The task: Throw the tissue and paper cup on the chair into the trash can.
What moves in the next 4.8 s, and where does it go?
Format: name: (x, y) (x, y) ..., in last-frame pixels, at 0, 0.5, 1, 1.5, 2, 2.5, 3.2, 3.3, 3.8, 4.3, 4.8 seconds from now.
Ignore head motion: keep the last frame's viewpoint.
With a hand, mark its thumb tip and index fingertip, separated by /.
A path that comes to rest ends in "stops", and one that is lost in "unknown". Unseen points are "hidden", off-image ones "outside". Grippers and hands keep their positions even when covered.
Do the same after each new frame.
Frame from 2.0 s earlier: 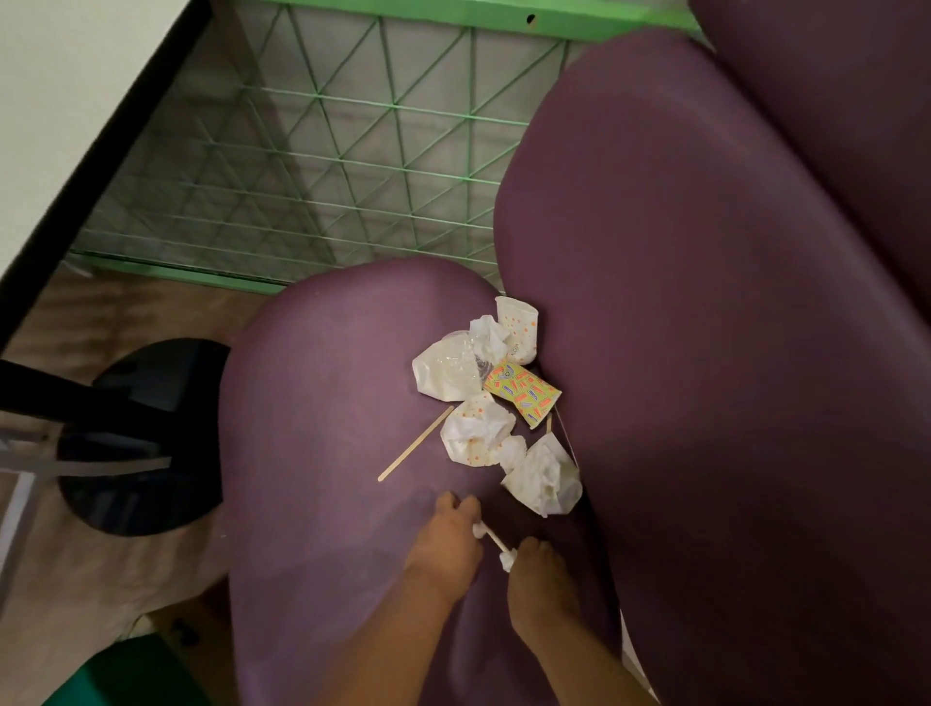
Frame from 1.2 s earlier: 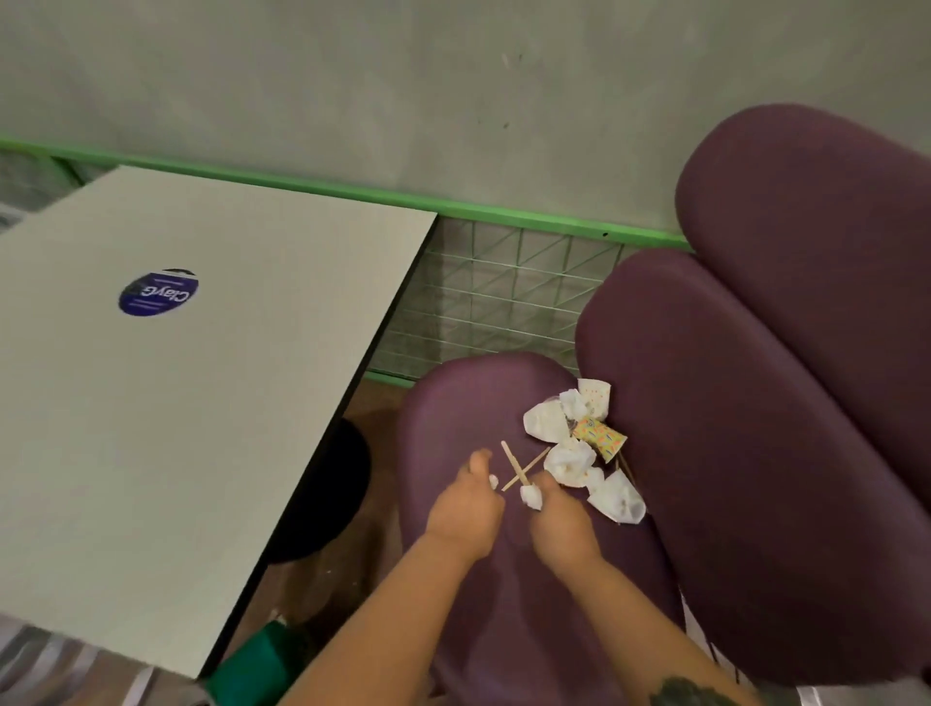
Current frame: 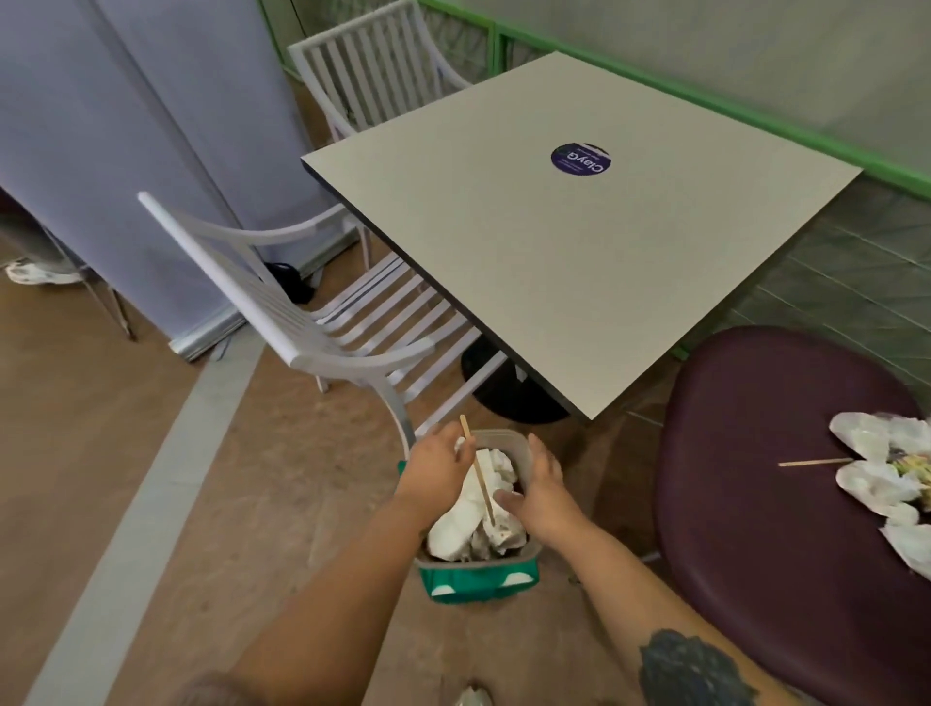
wooden stirrer with tissue scrap: (479, 472) (516, 460) hidden hidden hidden hidden hidden hidden hidden hidden hidden
crumpled white tissue: (877, 483) (877, 483) (877, 483) (877, 483) (877, 483) (877, 483) (889, 485) (882, 490) (894, 480) (885, 437) (740, 450)
large crumpled white tissue: (913, 546) (913, 546) (913, 546) (913, 546) (913, 546) (913, 546) (897, 541) (885, 542) (893, 527) (921, 469) (759, 463)
left hand: (471, 435)/(466, 450) (484, 465)/(481, 454) (486, 510)/(465, 440) (579, 419)/(574, 397) (804, 465)/(810, 428) (927, 507)/outside (868, 492)/(898, 486) (864, 489)/(888, 487) (898, 471)/(893, 463) (891, 430)/(881, 418) (747, 443)/(746, 432)
right hand: (497, 491)/(527, 435) (510, 472)/(504, 479) (508, 509)/(510, 468) (578, 462)/(579, 444) (805, 491)/(799, 471) outside (923, 557)/(920, 519) (923, 556)/(913, 527) outside outside (792, 481)/(765, 440)

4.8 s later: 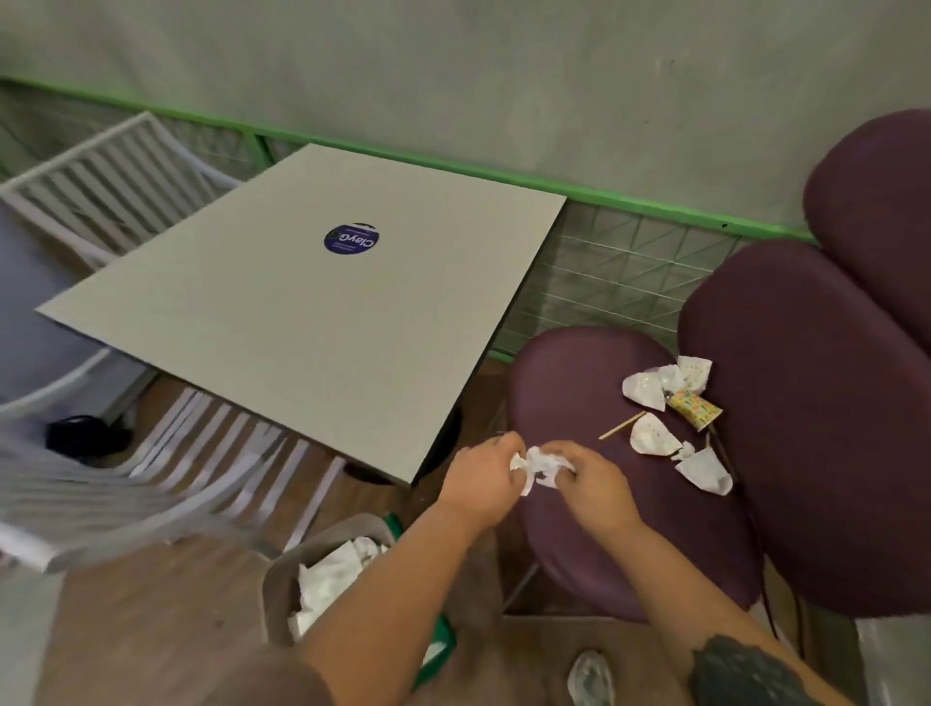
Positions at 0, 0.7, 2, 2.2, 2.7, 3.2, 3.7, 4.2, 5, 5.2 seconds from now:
crumpled white tissue: (519, 467) (247, 598) hidden hidden hidden hidden hidden hidden hidden hidden
large crumpled white tissue: (547, 466) (336, 592) hidden hidden hidden hidden hidden hidden hidden hidden
flattened polka-dot paper cup: (653, 435) (653, 435) (653, 435) (653, 435) (653, 435) (649, 442) (641, 460) (637, 447) (507, 481) (427, 538)
flattened white paper cup: (706, 470) (706, 470) (706, 470) (706, 470) (706, 470) (689, 477) (686, 494) (696, 487) (580, 504) (505, 539)
left hand: (519, 462)/(518, 450) (249, 614)/(246, 567) (483, 466)/(485, 429) (547, 464)/(549, 428) (667, 437)/(670, 406) (660, 454)/(665, 424) (645, 457)/(653, 448) (654, 441)/(654, 431) (501, 514)/(503, 484) (410, 572)/(415, 543)
right hand: (564, 476)/(538, 449) (340, 594)/(323, 559) (509, 517)/(510, 460) (575, 513)/(578, 460) (723, 472)/(730, 440) (710, 480)/(705, 442) (717, 495)/(701, 472) (700, 484)/(701, 472) (563, 551)/(573, 528) (487, 597)/(493, 565)

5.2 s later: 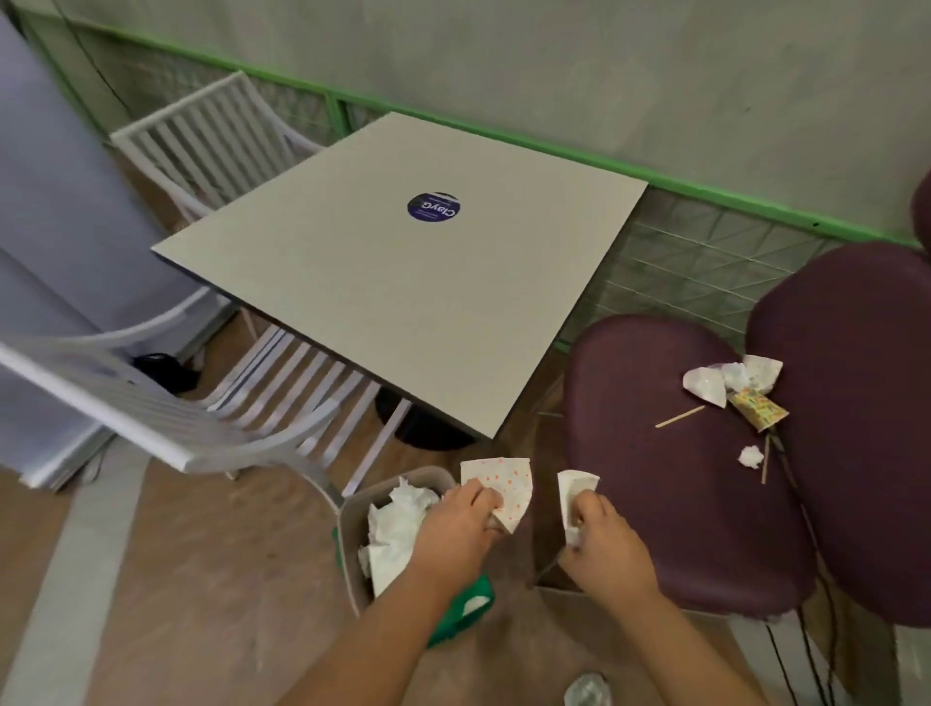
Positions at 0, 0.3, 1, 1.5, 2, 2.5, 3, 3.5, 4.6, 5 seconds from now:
flattened polka-dot paper cup: (500, 489) (394, 516) (369, 549) hidden hidden hidden hidden hidden hidden hidden
flattened white paper cup: (575, 499) (490, 518) (425, 552) (431, 559) stops
wooden stirrer: (679, 416) (679, 416) (679, 416) (679, 416) (679, 416) (679, 416) (679, 416) (680, 414) (699, 425) (689, 395)
small tissue wad with wooden stirrer: (751, 457) (751, 457) (751, 457) (751, 457) (751, 457) (751, 457) (751, 457) (748, 454) (729, 442) (702, 405)
left hand: (498, 510)/(501, 487) (400, 553)/(394, 532) (374, 596)/(366, 539) (422, 492)/(418, 470) (527, 428)/(525, 403) (678, 416)/(675, 392) (732, 418)/(723, 402) (685, 416)/(678, 409) (702, 421)/(711, 423) (695, 389)/(708, 398)
right hand: (567, 542)/(575, 515) (493, 563)/(497, 533) (413, 551)/(443, 514) (458, 515)/(477, 481) (541, 470)/(563, 440) (704, 461)/(720, 445) (789, 459)/(796, 456) (751, 449)/(768, 459) (726, 433)/(730, 437) (694, 406)/(706, 398)

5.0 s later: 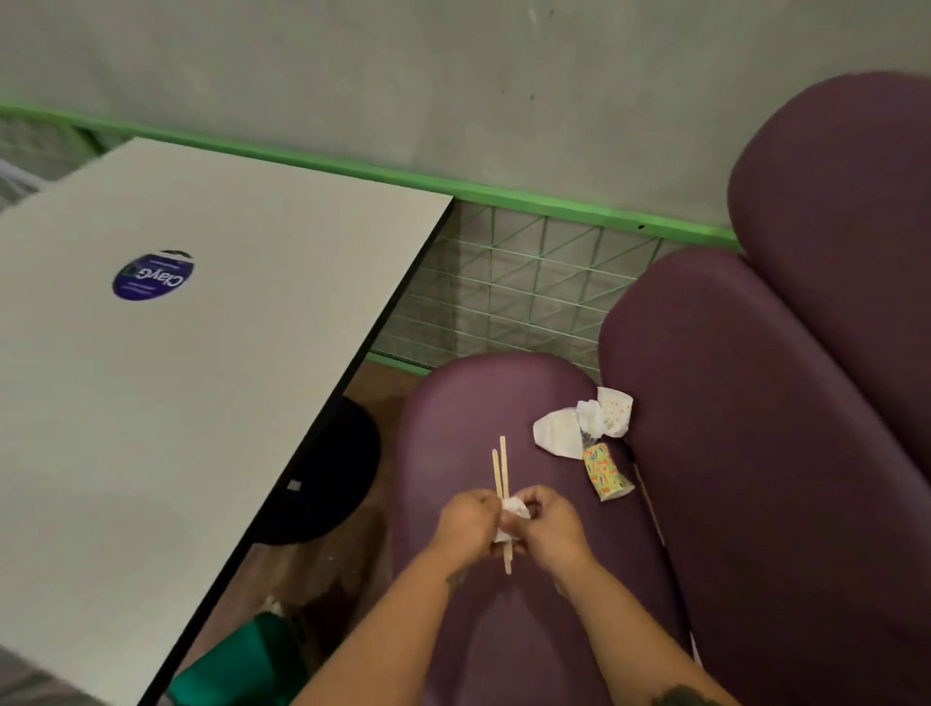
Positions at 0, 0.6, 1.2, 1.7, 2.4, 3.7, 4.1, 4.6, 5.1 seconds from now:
wooden stirrer: (499, 502) outside outside hidden hidden hidden hidden hidden hidden
small tissue wad with wooden stirrer: (512, 518) outside outside hidden hidden hidden hidden hidden hidden
crushed white paper cup: (559, 432) (559, 432) (559, 432) (559, 432) (559, 432) (559, 432) (562, 435) (549, 454) (500, 481)
colorful yellow paper cup: (607, 472) (607, 472) (607, 472) (607, 472) (607, 472) (607, 472) (599, 469) (599, 486) (567, 498)
left hand: (495, 504)/(505, 524) outside outside outside outside/(208, 702) (553, 461)/(538, 416) (548, 462)/(550, 423) (522, 468)/(534, 444) (477, 509)/(481, 475)
right hand: (500, 524)/(511, 512) outside outside outside outside/(299, 689) (597, 500)/(622, 472) (593, 498)/(618, 467) (593, 515)/(614, 496) (559, 532)/(584, 493)

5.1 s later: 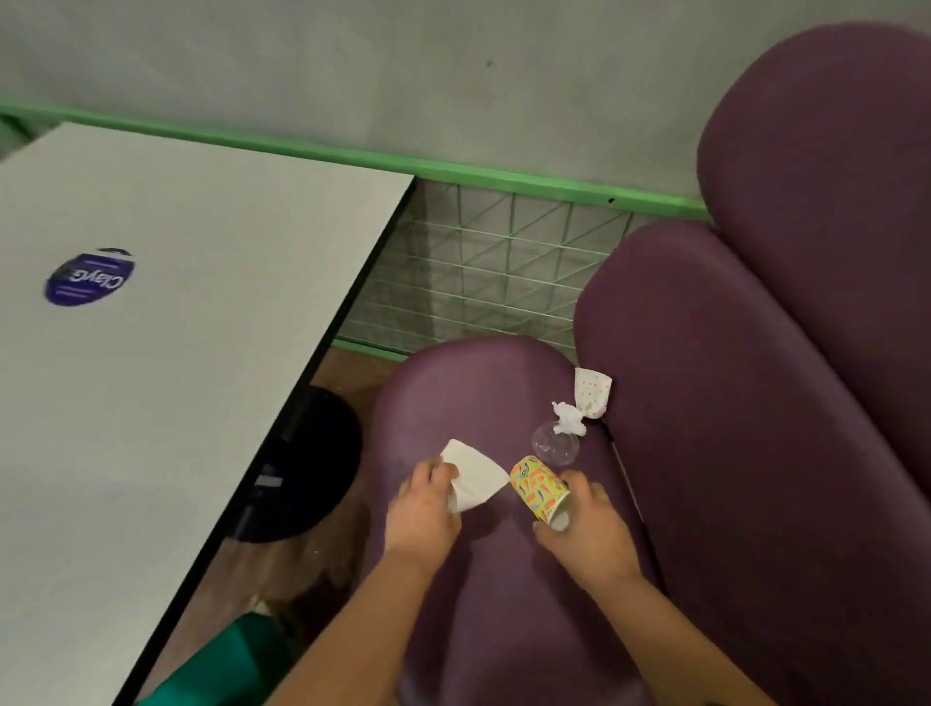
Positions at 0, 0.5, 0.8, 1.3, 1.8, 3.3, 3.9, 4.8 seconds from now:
crushed white paper cup: (473, 475) (327, 613) outside outside outside outside stops
colorful yellow paper cup: (540, 489) (392, 595) outside outside outside outside stops
white tissue with clear plastic lid: (567, 421) (567, 421) (567, 421) (567, 421) (567, 421) (567, 421) (567, 421) (563, 440)
left hand: (450, 505)/(453, 470) (309, 666)/(295, 613) outside outside outside outside/(291, 659) (511, 533)/(509, 458) (548, 480)/(560, 437)
right hand: (533, 523)/(558, 481) (380, 652)/(419, 572) outside outside outside outside/(332, 620) (542, 514)/(557, 465) (593, 404)/(587, 379)

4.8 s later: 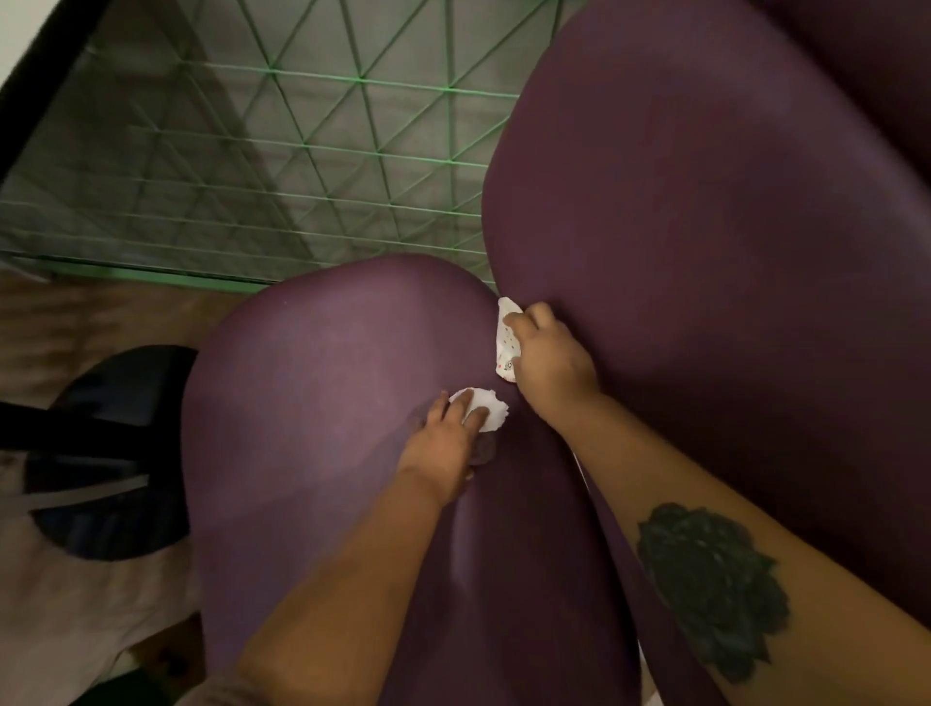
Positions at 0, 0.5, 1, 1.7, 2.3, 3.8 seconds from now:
white tissue with clear plastic lid: (484, 410) (457, 446) (320, 563) outside outside hidden
crushed polka-dot paper cup: (509, 339) (498, 378) (360, 513) outside outside outside
left hand: (466, 473)/(480, 405) (440, 461)/(453, 429) (308, 590)/(307, 539) outside outside outside
right hand: (521, 358)/(511, 317) (526, 402)/(500, 373) (411, 538)/(374, 504) outside outside outside

